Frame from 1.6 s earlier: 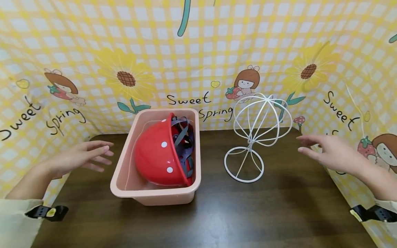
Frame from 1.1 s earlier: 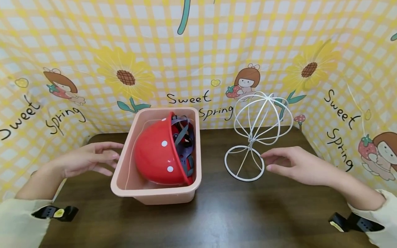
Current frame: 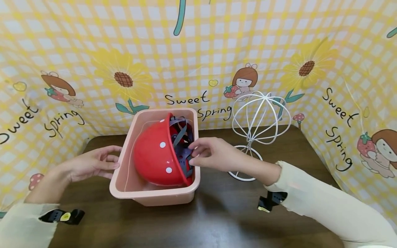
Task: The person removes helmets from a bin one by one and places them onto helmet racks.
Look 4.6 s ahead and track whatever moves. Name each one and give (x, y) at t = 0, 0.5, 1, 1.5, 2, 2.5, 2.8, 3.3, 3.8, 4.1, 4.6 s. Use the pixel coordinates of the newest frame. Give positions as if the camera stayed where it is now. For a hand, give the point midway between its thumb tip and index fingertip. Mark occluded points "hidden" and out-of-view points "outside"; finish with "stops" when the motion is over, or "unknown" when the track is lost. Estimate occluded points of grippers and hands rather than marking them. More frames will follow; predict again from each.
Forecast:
red hard hat: (162, 152) (162, 152) (161, 153) (161, 151) (162, 151) (164, 131) (164, 120) (168, 104) (168, 97) (165, 95) (163, 86)
left hand: (119, 157) (118, 158) (118, 158) (118, 158) (118, 159) (118, 159) (118, 159) (112, 142) (132, 135) (133, 126) (128, 115)
right hand: (184, 156) (166, 156) (166, 165) (166, 156) (176, 141) (185, 121) (191, 112) (197, 106) (194, 110) (194, 115) (194, 110)

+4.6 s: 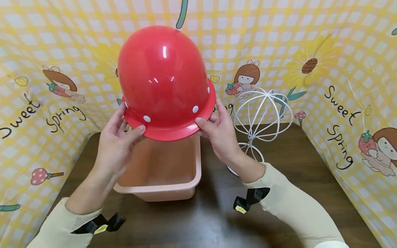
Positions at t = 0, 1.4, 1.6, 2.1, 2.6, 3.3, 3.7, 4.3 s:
red hard hat: (165, 83) (188, 70) (199, 65) (241, 60) (266, 67) (269, 89) (265, 101) (261, 111)
left hand: (130, 111) (154, 101) (163, 98) (202, 91) (227, 95) (232, 112) (230, 121) (228, 130)
right hand: (196, 107) (217, 94) (226, 90) (264, 88) (286, 92) (287, 111) (283, 120) (277, 130)

